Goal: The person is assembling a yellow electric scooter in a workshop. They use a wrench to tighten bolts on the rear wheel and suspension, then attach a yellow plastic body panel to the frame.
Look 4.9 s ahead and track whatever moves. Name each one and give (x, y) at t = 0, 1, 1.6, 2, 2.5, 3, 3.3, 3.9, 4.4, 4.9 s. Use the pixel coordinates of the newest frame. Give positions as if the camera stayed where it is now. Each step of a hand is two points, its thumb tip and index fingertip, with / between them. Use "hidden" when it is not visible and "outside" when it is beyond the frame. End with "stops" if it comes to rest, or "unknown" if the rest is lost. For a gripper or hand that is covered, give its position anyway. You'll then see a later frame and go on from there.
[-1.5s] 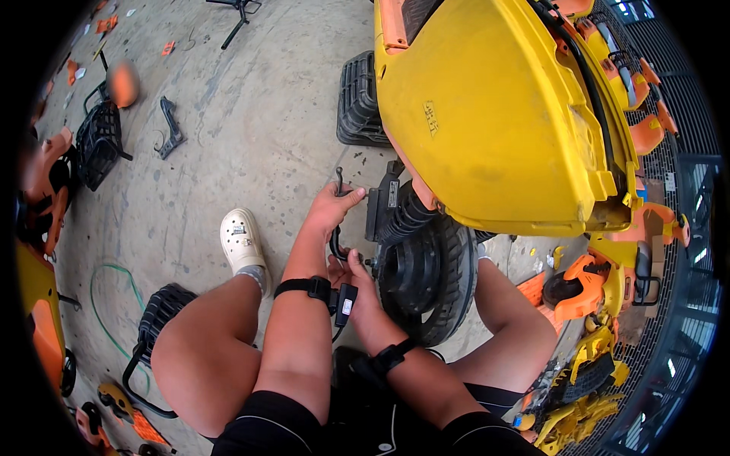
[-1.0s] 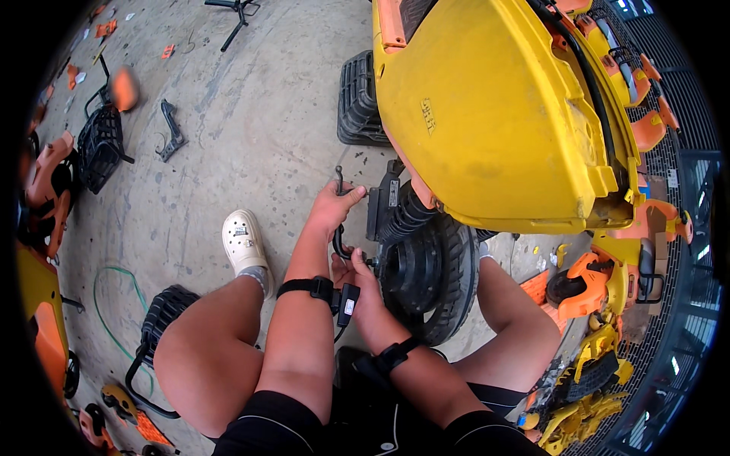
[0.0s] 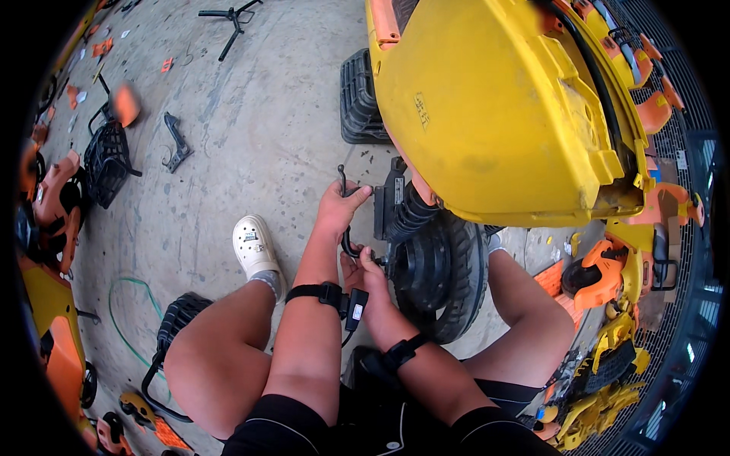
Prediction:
small metal wrench: (343, 180) (354, 184) (358, 187) stops

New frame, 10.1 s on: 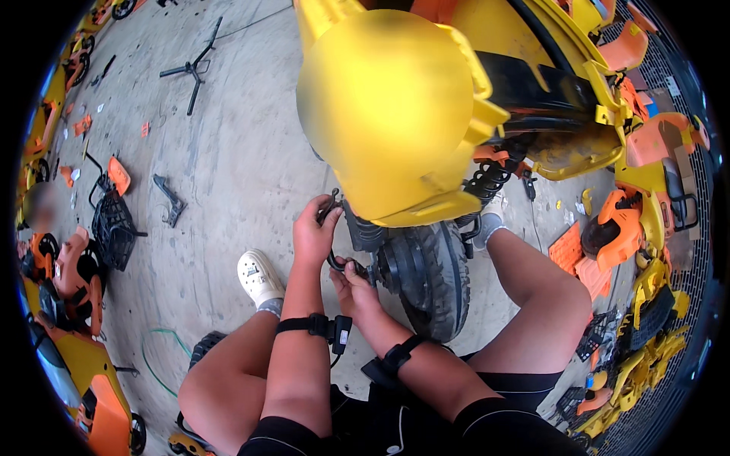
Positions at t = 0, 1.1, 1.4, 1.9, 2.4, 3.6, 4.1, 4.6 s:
small metal wrench: (326, 206) (326, 207) (328, 207) (320, 217) (323, 215) (300, 207) (312, 217) (334, 257)
left hand: (336, 214)/(327, 201) (336, 216)/(326, 200) (335, 216)/(327, 201) (322, 220)/(321, 216) (325, 222)/(322, 218) (279, 222)/(281, 218) (320, 228)/(316, 231) (322, 235)/(320, 237)

